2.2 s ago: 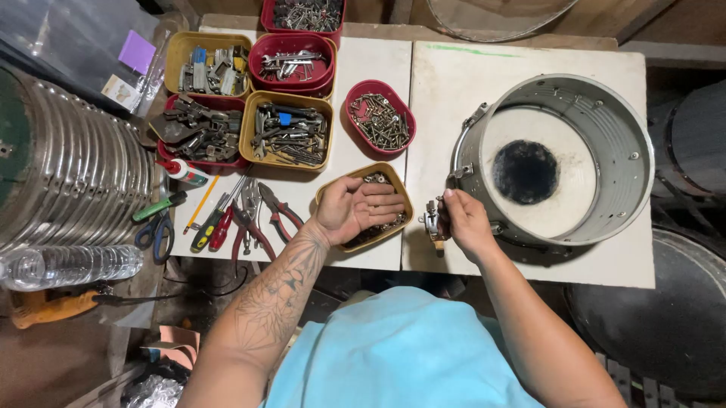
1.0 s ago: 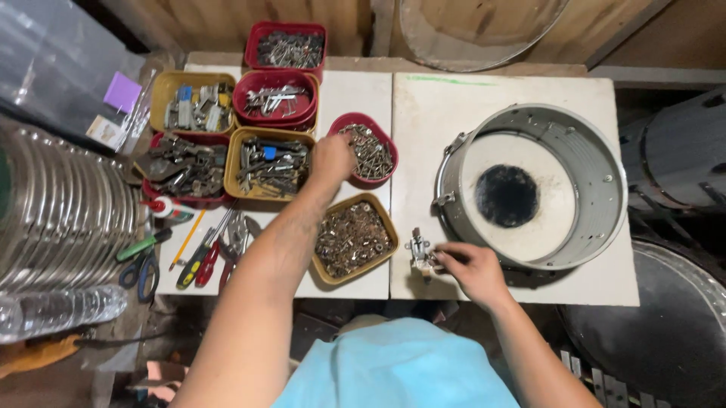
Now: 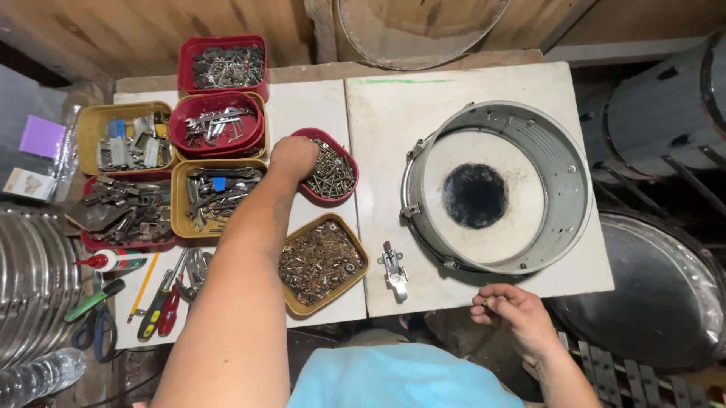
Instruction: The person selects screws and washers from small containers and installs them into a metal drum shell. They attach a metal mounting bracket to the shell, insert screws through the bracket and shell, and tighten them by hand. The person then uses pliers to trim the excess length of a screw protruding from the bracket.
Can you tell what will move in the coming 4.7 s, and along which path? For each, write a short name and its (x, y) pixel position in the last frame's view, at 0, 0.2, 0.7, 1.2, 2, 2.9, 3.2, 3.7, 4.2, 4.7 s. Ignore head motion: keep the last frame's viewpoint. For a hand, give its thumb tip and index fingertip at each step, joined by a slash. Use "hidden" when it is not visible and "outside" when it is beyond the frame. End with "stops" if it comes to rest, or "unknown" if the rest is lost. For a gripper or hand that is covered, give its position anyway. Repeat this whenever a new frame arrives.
small metal screw: (482, 304) (476, 306) (439, 291) hidden hidden (373, 286) (366, 290) (361, 288) (358, 299) (359, 303)
small metal screw: hidden hidden hidden hidden hidden (358, 287) (336, 282) hidden hidden hidden
left hand: (311, 154)/(311, 156) (306, 150)/(308, 155) (284, 149)/(288, 147) (302, 146)/(307, 145) (322, 155)/(308, 146) (337, 290)/(350, 274) (328, 279)/(328, 268) (351, 292)/(355, 274) (351, 300)/(352, 282) (351, 298)/(354, 286)
right hand: (489, 300)/(480, 294) (483, 302)/(475, 298) (442, 289)/(438, 290) (485, 308)/(483, 311) (481, 312)/(478, 313) (378, 288)/(378, 286) (373, 294)/(372, 290) (366, 301)/(363, 293) (363, 307)/(360, 300) (361, 309)/(357, 304)

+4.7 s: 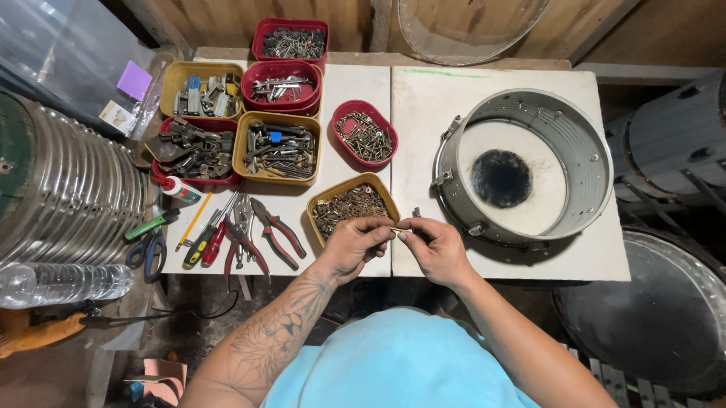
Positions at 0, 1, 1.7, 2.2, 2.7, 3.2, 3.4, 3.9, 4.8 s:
small metal screw: (397, 230) (394, 227) (393, 226) (421, 219) (482, 254) (507, 262) hidden hidden (529, 210)
small metal screw: hidden hidden hidden hidden hidden (332, 143) (353, 150) hidden hidden
left hand: (389, 228)/(391, 222) (389, 228)/(387, 229) (388, 222)/(387, 222) (370, 259)/(362, 246) (381, 241)/(364, 247) (342, 147)/(335, 141) (361, 154)/(357, 149) (338, 211)/(328, 200) (318, 191)/(313, 183)
right hand: (400, 230)/(398, 225) (399, 225)/(396, 230) (398, 222)/(394, 229) (427, 216)/(422, 220) (487, 246)/(482, 246) (512, 258)/(507, 251) (519, 247)/(522, 260) (485, 241)/(501, 258) (517, 202)/(524, 207)

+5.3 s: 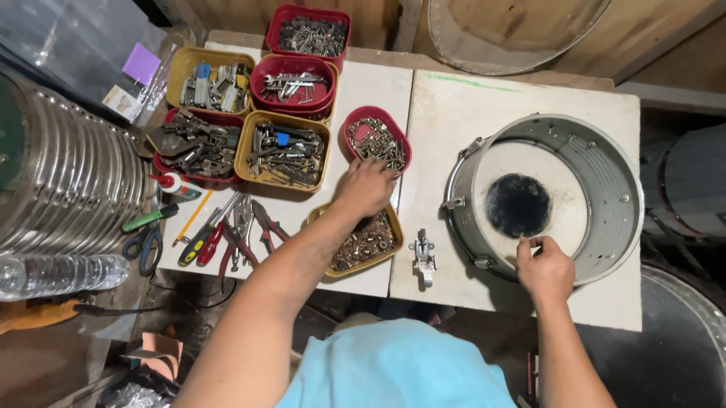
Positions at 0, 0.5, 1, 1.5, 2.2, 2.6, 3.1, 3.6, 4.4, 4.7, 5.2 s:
left hand: (393, 184)/(394, 177) (369, 134)/(377, 137) (361, 124)/(368, 120) (386, 141)/(384, 133) (379, 165)/(386, 131) (369, 130)/(376, 121) (372, 149)/(378, 125) (376, 126)/(375, 115) (374, 163)/(371, 162) (376, 154)/(372, 157) (384, 148)/(379, 150)

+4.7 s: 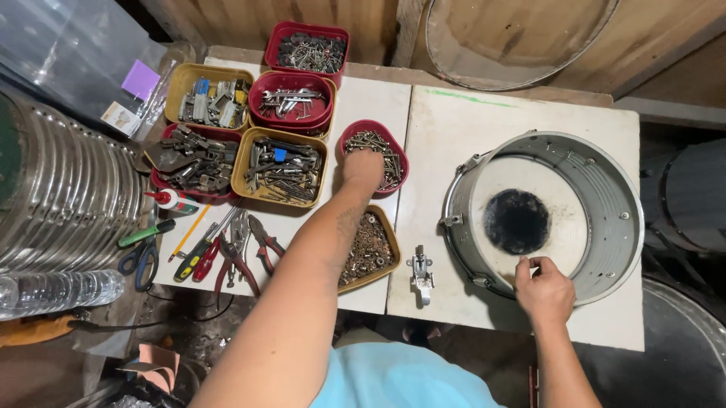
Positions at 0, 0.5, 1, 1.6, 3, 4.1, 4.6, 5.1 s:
yellow tub of washers and nuts: (361, 248) (361, 248) (361, 248) (354, 251) (382, 74) (358, 67) (337, 52) (313, 50)
red square tub of fasteners: (307, 52) (307, 52) (307, 52) (307, 52) (307, 52) (307, 52) (262, 34) (236, 40)
left hand: (375, 170)/(371, 173) (382, 166)/(378, 167) (364, 162)/(361, 165) (346, 218)/(339, 216) (390, 104)/(384, 110) (377, 106)/(376, 115) (360, 79)/(361, 84) (341, 58)/(342, 60)

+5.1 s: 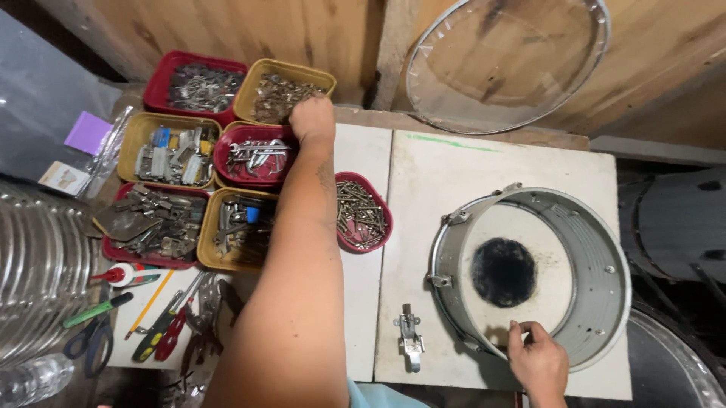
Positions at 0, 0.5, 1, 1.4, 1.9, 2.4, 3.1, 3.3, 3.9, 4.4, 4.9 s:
red oval tub of screws: (358, 212) (354, 220) (334, 289) stops
left hand: (316, 102)/(317, 102) (355, 274)/(373, 256) (301, 317)/(313, 305) (319, 296)/(324, 297) (333, 304)/(334, 297) (299, 292)/(288, 299) (302, 303)/(297, 303) (309, 305)/(305, 304) (298, 289)/(320, 293) (305, 289)/(308, 288) (299, 282)/(319, 290)

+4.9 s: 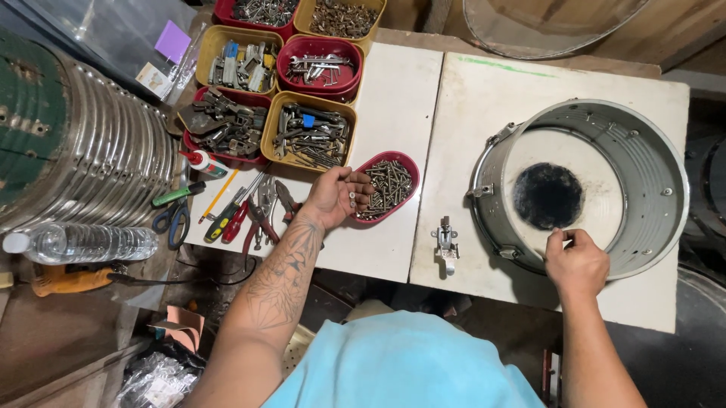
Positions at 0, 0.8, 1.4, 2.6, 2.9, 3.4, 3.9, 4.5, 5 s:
small metal screw: (567, 241) (566, 242) (565, 243) (562, 243) (562, 244) (562, 243) (562, 244) (578, 243) (515, 265)
left hand: (350, 171)/(368, 180) (386, 196)/(403, 162) (351, 206)/(357, 208) (371, 191)/(369, 191) (380, 183)/(377, 185) (378, 179)/(376, 184) (381, 179)/(378, 184) (387, 175)/(385, 180) (387, 176)/(385, 183)
right hand: (559, 231)/(563, 240) (559, 232)/(562, 242) (558, 233)/(560, 244) (557, 234)/(561, 241) (558, 234)/(561, 242) (557, 234)/(560, 241) (557, 234)/(560, 241) (569, 231)/(573, 236) (525, 262)/(517, 259)

